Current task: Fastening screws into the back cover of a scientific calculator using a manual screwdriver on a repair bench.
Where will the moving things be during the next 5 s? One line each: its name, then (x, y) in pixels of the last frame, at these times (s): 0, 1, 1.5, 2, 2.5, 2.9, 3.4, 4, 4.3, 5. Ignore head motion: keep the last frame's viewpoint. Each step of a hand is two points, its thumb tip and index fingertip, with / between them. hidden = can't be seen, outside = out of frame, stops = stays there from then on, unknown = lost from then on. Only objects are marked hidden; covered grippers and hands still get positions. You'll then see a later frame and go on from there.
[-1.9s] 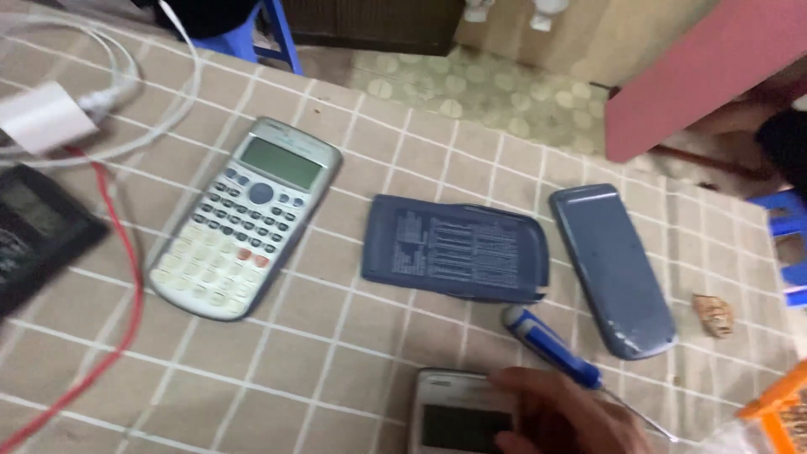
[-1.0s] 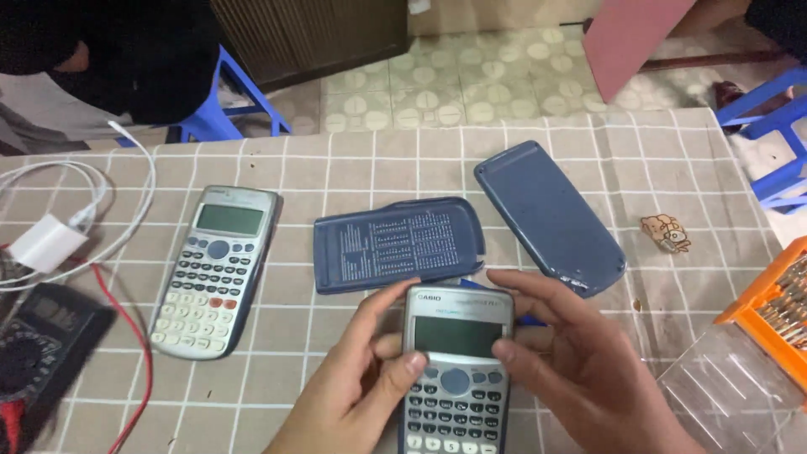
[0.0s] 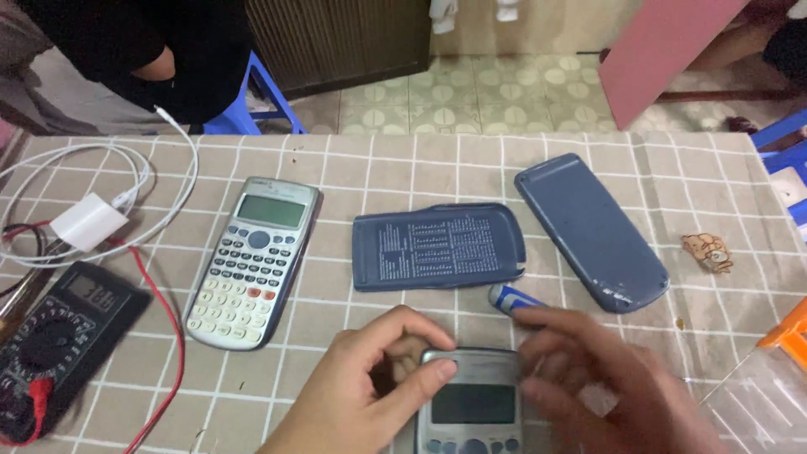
silver Casio calculator with blue back: (472, 406) (410, 373) (393, 371) (539, 400) (505, 383) stops
blue screwdriver handle: (517, 301) (558, 362) (574, 385) (693, 276) (586, 365) (580, 375) (555, 388) (541, 412) (545, 415) (575, 395)
long metal screwdriver shaft: hidden hidden hidden (573, 382) (475, 360) (476, 362) (467, 370) (477, 399) (486, 404) (477, 374)
left hand: (451, 363)/(452, 355) (399, 370)/(415, 333) (347, 353)/(380, 330) (459, 384)/(496, 386) (444, 359)/(451, 348) (433, 363)/(449, 351) (452, 377)/(447, 352) (472, 380)/(450, 404) (476, 373)/(456, 397) (465, 368)/(448, 354)
right hand: (530, 385)/(510, 323) (568, 384)/(552, 375) (585, 419)/(558, 390) (698, 278)/(644, 273) (555, 386)/(569, 353) (536, 385)/(526, 351) (525, 396)/(518, 369) (507, 412)/(504, 382) (524, 427)/(507, 389) (523, 397)/(526, 371)

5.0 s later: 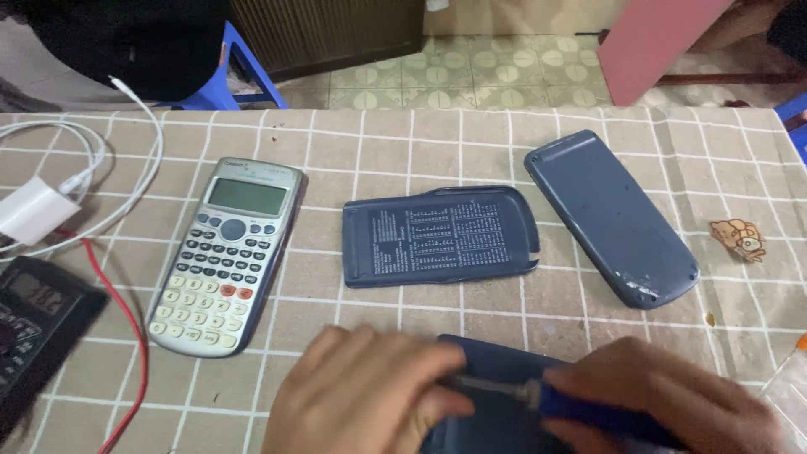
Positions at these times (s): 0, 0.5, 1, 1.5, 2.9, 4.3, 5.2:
blue screwdriver handle: (603, 414) (639, 388) (643, 385) (630, 385) (566, 439) (555, 450) (567, 452)
long metal screwdriver shaft: (485, 385) (493, 353) (494, 356) (500, 365) (496, 424) hidden (424, 391)
left hand: (476, 386)/(457, 371) (422, 344)/(423, 339) (433, 341)/(431, 340) (445, 355)/(447, 356) (482, 385)/(453, 434) (477, 403)/(479, 434) (445, 419)/(451, 352)
right hand: (543, 416)/(546, 387) (574, 387)/(588, 346) (593, 390)/(596, 347) (589, 384)/(582, 351) (541, 453)/(532, 407) (552, 439)/(519, 423) outside/(544, 418)

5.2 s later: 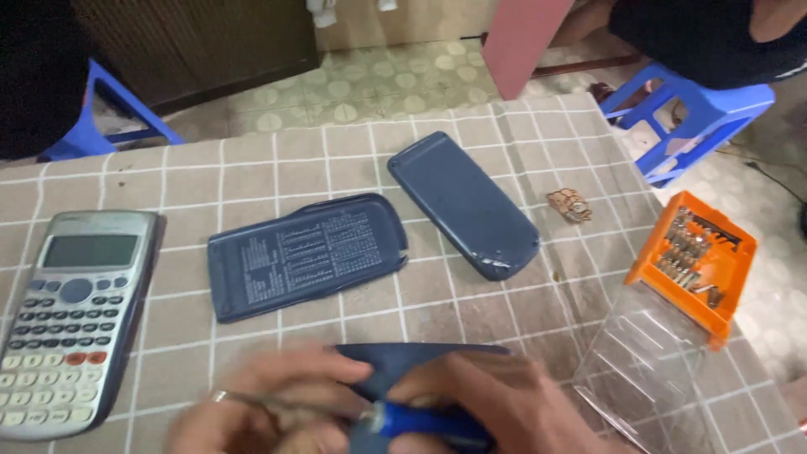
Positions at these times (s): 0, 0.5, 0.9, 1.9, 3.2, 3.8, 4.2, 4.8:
blue screwdriver handle: (429, 424) (327, 436) (317, 433) (313, 421) (308, 416) (303, 415) (310, 423) (320, 431)
long metal screwdriver shaft: (290, 406) (251, 348) (264, 324) (262, 321) (256, 327) (250, 333) (255, 331) (261, 330)
orange screwdriver bit case with clear lid: (691, 267) (691, 267) (682, 262) (608, 297) (604, 301) stops
left hand: (323, 426)/(327, 360) (307, 404)/(331, 400) (301, 375)/(325, 379) (302, 379)/(321, 382) (294, 387)/(319, 386) (288, 404)/(313, 390) (294, 385)/(320, 389) (299, 390)/(320, 388)
right hand: (407, 447)/(402, 399) (740, 196)/(733, 175) (710, 243)/(718, 225) (610, 251)/(596, 230) (624, 251)/(562, 230) (606, 250)/(561, 233) (578, 253)/(562, 242) (574, 252)/(556, 240)

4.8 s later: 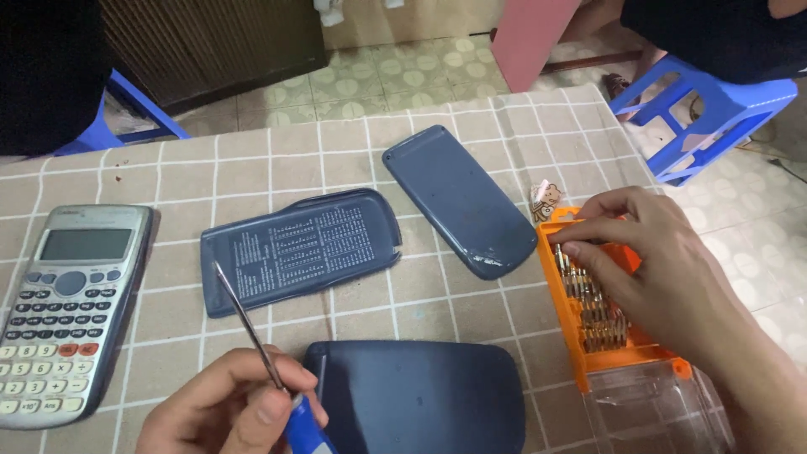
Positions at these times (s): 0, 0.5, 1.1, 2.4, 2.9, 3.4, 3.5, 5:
blue screwdriver handle: (306, 429) (308, 428) (323, 447) (294, 424) (284, 419) (278, 418) (279, 417) (288, 431)
long metal screwdriver shaft: (250, 325) (252, 324) (286, 317) (236, 326) (223, 328) (215, 333) (217, 334) (288, 308)
orange screwdriver bit case with clear lid: (603, 303) (608, 306) (590, 299) (567, 282) stops
left hand: (286, 386)/(308, 385) (292, 386)/(314, 386) (319, 375)/(334, 376) (281, 384)/(306, 386) (271, 395)/(297, 389) (263, 399)/(290, 395) (266, 397)/(290, 396) (291, 363)/(325, 383)
right hand: (574, 251)/(555, 238) (574, 238)/(553, 237) (564, 242)/(558, 229) (587, 337)/(562, 304) (593, 324)/(576, 299) (655, 303)/(648, 273) (653, 307)/(641, 275) unknown

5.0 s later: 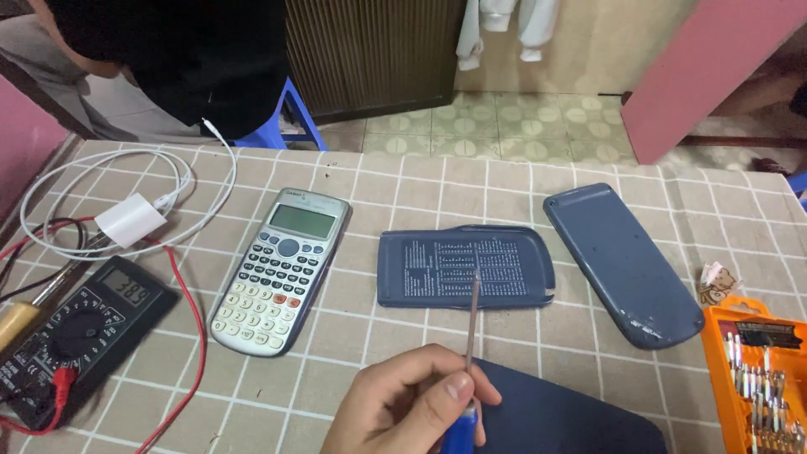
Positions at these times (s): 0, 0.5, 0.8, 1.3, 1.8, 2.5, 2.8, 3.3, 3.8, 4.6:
blue screwdriver handle: (460, 431) (435, 412) (444, 424) outside (485, 450) (500, 421) (507, 432) (485, 391) (496, 411) (503, 412)
long metal screwdriver shaft: (473, 322) (525, 351) (538, 378) outside outside (564, 424) (560, 430) (619, 399) (579, 420) (568, 415)
left hand: (472, 371)/(493, 400) (500, 392)/(493, 398) (522, 451)/(489, 406) outside/(510, 447) (511, 429)/(486, 429) (532, 441)/(503, 404) (535, 442)/(502, 414) (513, 412)/(486, 369) (529, 440)/(508, 391) (528, 419)/(507, 390)

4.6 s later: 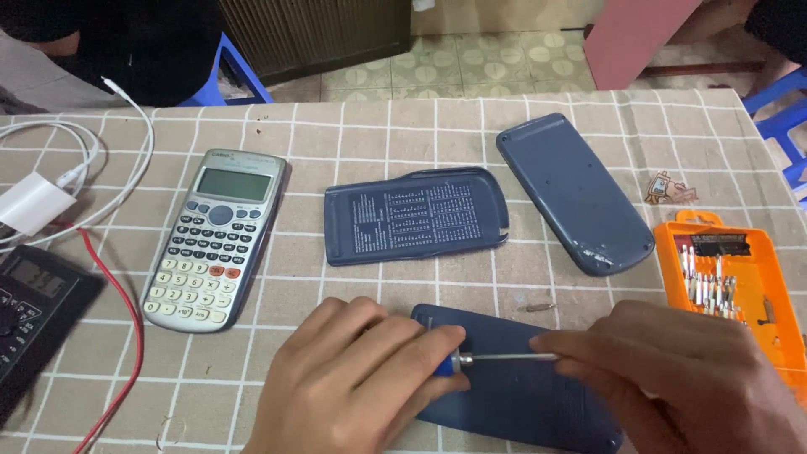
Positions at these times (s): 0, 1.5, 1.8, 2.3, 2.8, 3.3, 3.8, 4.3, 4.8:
blue screwdriver handle: (444, 364) (390, 295) (390, 295) (390, 295) (390, 295) (390, 295) (390, 295) (370, 298) (411, 346)
long metal screwdriver shaft: (517, 357) (484, 352) (465, 329) (468, 356) (461, 336) (460, 342) (389, 422) (340, 431) hidden
small metal screwdriver bit: (538, 306) (538, 306) (538, 306) (538, 306) (533, 305) (527, 324) (507, 329) (495, 322) (487, 360)
left hand: (474, 367)/(452, 340) (430, 345)/(422, 349) (404, 325)/(407, 321) (395, 327)/(413, 321) (382, 307)/(395, 305) (384, 301)/(396, 299) (376, 332)/(370, 340) (379, 311)/(382, 286) (414, 348)/(432, 328)
right hand: (563, 367)/(535, 346) outside outside/(641, 423) (705, 395)/(705, 369) (535, 308)/(520, 305) (545, 336)/(531, 312) (520, 340)/(517, 322) (511, 335)/(522, 307) (503, 378)/(528, 352)

